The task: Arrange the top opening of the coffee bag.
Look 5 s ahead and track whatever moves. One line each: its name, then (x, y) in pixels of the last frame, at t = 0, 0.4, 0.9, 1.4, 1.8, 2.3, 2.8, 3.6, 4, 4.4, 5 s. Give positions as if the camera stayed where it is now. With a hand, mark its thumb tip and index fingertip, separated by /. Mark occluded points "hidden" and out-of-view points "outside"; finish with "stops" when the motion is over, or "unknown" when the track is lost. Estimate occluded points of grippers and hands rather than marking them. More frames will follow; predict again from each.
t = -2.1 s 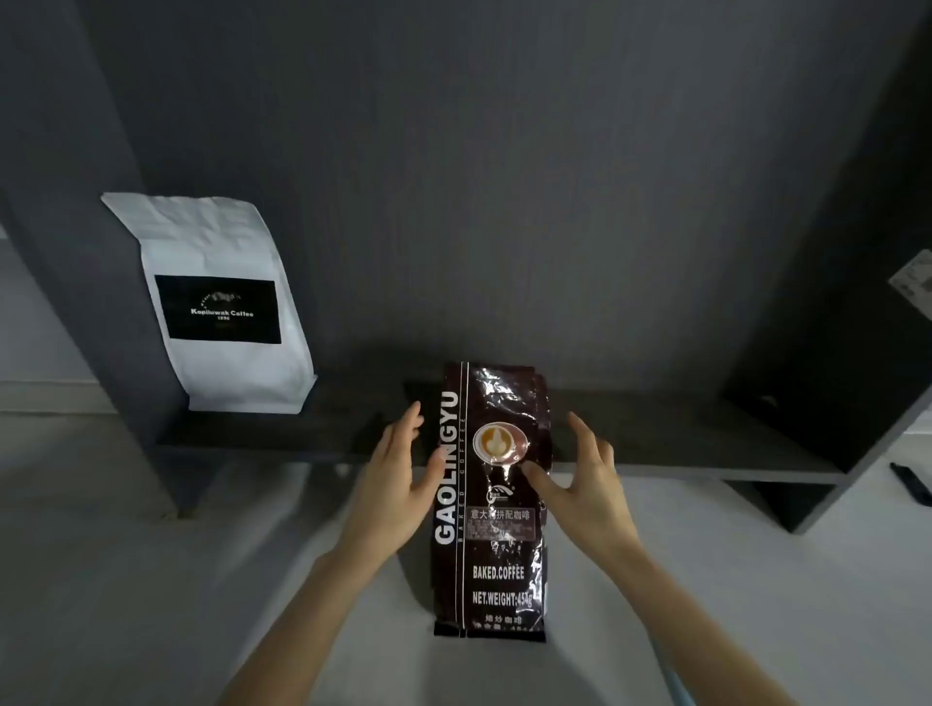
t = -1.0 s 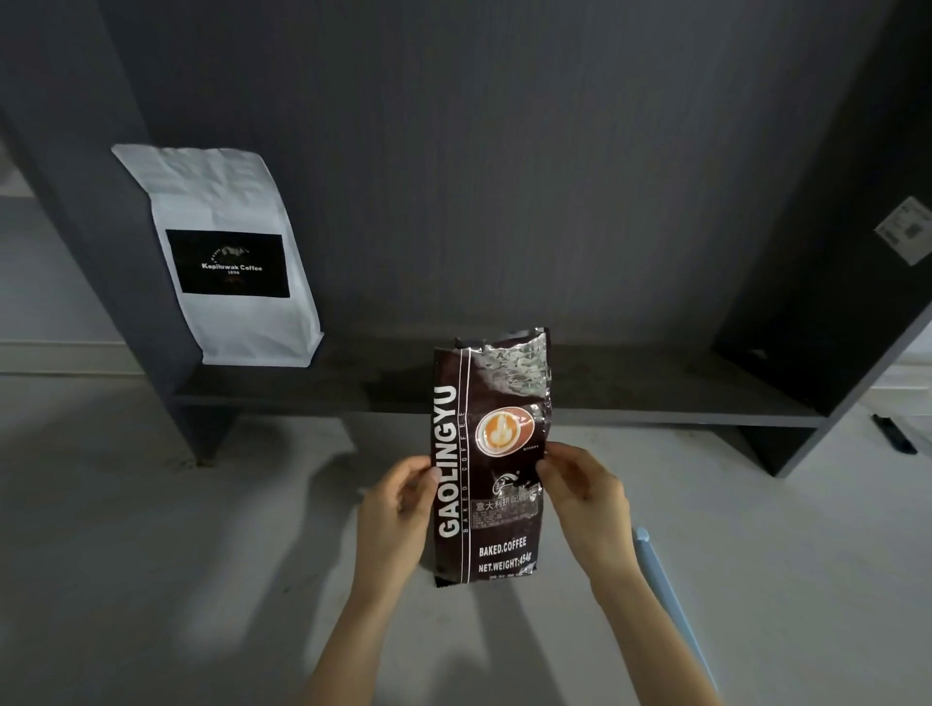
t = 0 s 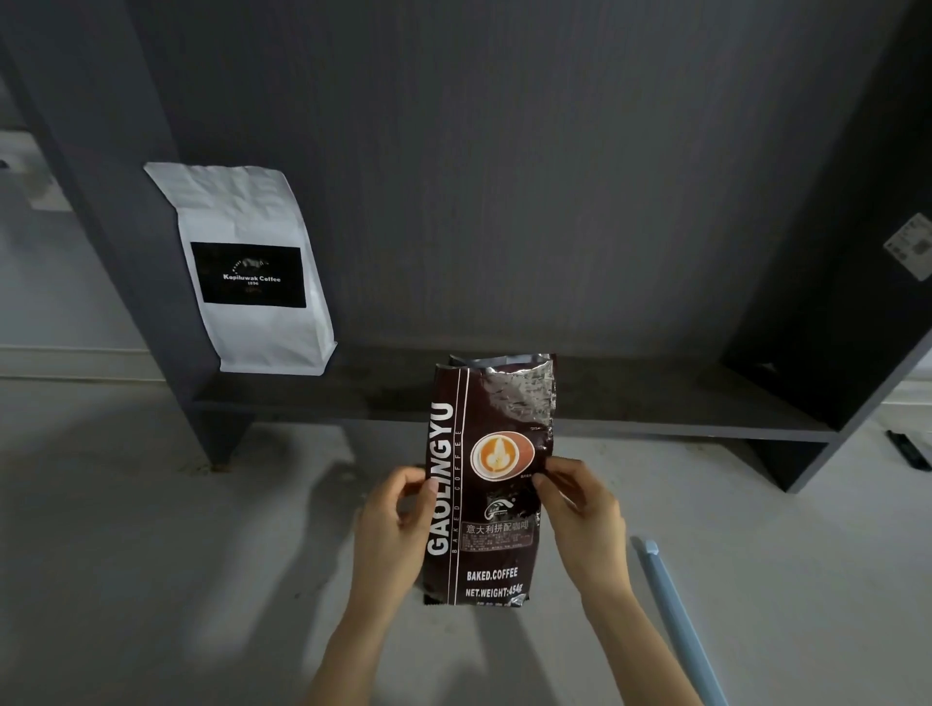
dark brown coffee bag: (488, 482) (491, 484) (489, 491) (492, 499) (491, 535) (492, 534) (490, 525) (491, 533) (489, 539) (492, 538) (482, 518)
left hand: (433, 481)/(439, 485) (439, 482)/(439, 479) (437, 490)/(441, 475) (431, 471)/(440, 461) (428, 477)/(446, 467) (443, 467)/(454, 460) (448, 483)/(454, 458) (443, 492)/(439, 462) (445, 504)/(452, 483) (445, 503)/(436, 482) (435, 490)/(431, 462)
right hand: (536, 476)/(535, 465) (546, 478)/(542, 475) (544, 488)/(549, 450) (546, 465)/(544, 445) (561, 495)/(545, 476) (557, 467)/(535, 458) (535, 487)/(536, 467) (537, 498)/(537, 485) (541, 512)/(541, 492) (545, 506)/(547, 501) (535, 482)/(535, 479)

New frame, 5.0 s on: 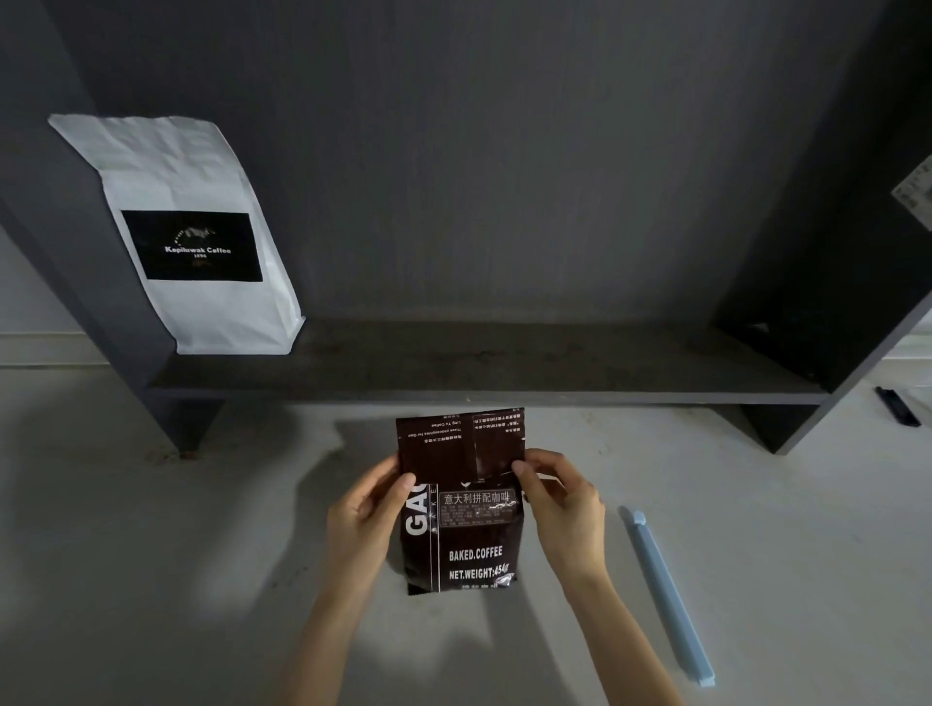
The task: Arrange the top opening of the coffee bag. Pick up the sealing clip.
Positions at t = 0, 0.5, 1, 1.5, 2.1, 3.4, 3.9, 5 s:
dark brown coffee bag: (462, 501) (462, 448) (461, 441) stops
light blue sealing clip: (670, 595) (670, 595) (670, 595) (670, 595) (670, 595) (526, 536) (490, 522) (488, 510)
left hand: (411, 474)/(406, 445) (412, 411)/(406, 399) (421, 405)/(407, 386) (442, 413)/(421, 375) (616, 539)/(620, 505) (472, 479)/(484, 466) (427, 460)/(457, 456) (398, 450)/(411, 442)
right hand: (516, 460)/(517, 457) (508, 413)/(510, 408) (503, 395)/(508, 391) (522, 404)/(537, 380) (655, 538)/(662, 509) (543, 550)/(518, 516) (501, 526)/(486, 491) (552, 518)/(538, 512)

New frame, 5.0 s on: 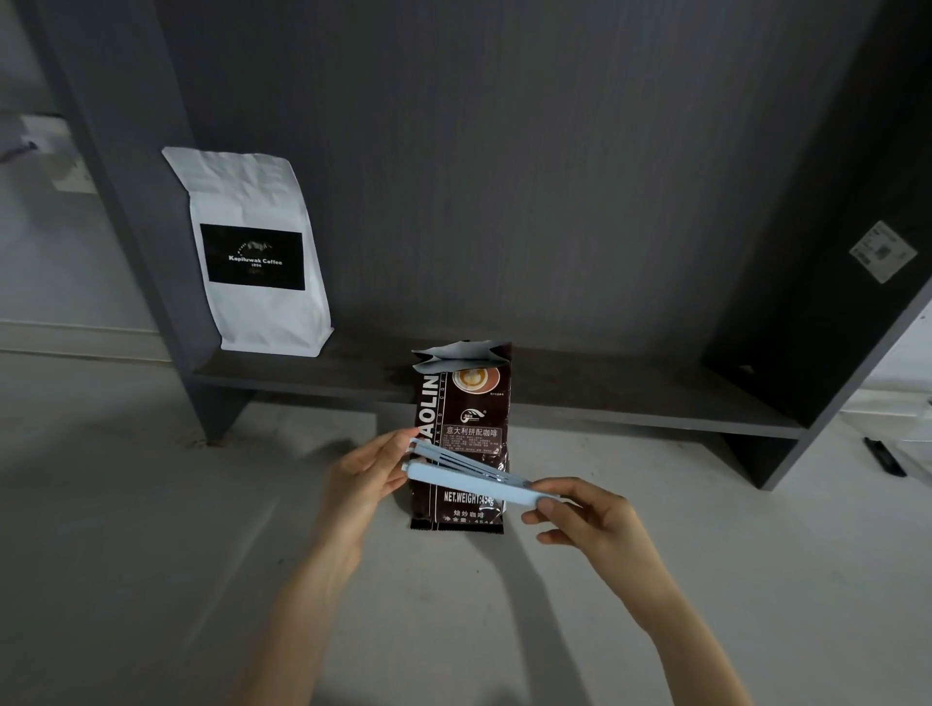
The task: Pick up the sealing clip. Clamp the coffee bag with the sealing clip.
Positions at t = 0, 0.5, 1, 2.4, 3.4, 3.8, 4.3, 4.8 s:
dark brown coffee bag: (462, 434) (462, 434) (462, 434) (470, 474) stops
light blue sealing clip: (481, 479) (512, 393) (526, 313) (479, 409) (469, 418) (468, 423) stops
left hand: (407, 432)/(419, 426) (388, 381)/(400, 378) (412, 322)/(420, 321) (434, 429)/(442, 414) (435, 433)/(437, 408) (435, 436)/(439, 412) (426, 423)/(427, 409) (422, 425)/(420, 425)
right hand: (537, 501)/(525, 492) (572, 417)/(563, 409) (576, 337)/(569, 330) (531, 426)/(526, 412) (522, 430)/(521, 412) (523, 433)/(521, 417) (522, 432)/(522, 418) (525, 438)/(523, 425)

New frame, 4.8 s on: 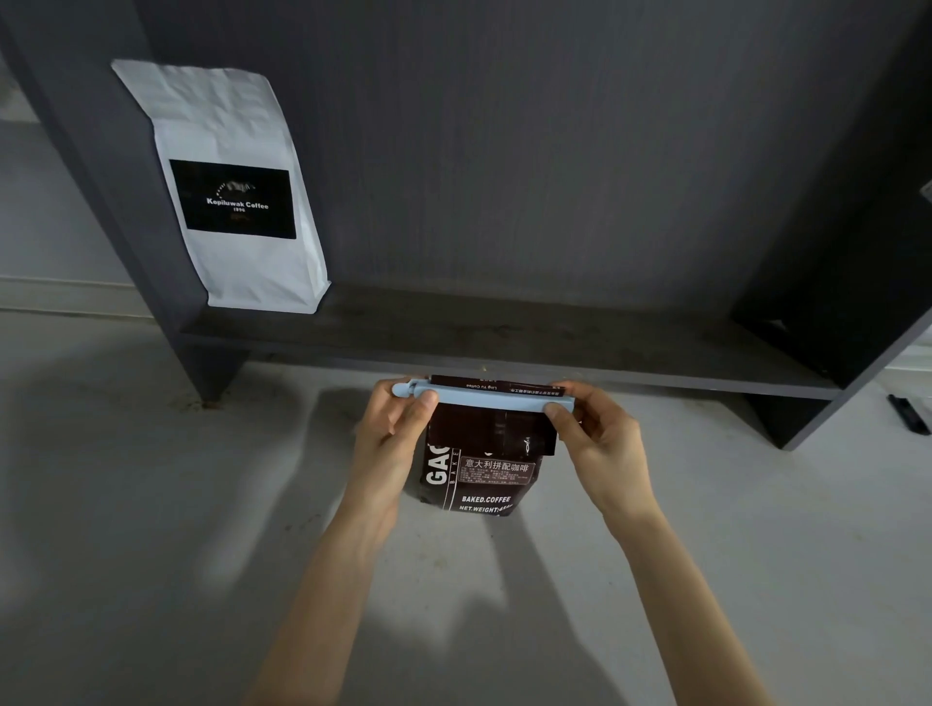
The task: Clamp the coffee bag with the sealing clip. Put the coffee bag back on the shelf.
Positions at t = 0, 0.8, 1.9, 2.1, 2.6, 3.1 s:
dark brown coffee bag: (485, 450) (483, 444) (439, 338) (415, 271) (381, 245) (380, 247)
light blue sealing clip: (485, 397) (485, 392) (420, 256) (395, 186) (372, 167) (372, 166)
left hand: (434, 392)/(432, 392) (447, 414)/(441, 384) (416, 382)/(409, 351) (380, 314)/(375, 277) (350, 265)/(345, 251) (349, 272)/(344, 260)
right hand: (548, 406)/(547, 392) (540, 414)/(552, 376) (474, 374)/(483, 330) (445, 305)/(453, 266) (405, 270)/(418, 240) (403, 283)/(418, 242)

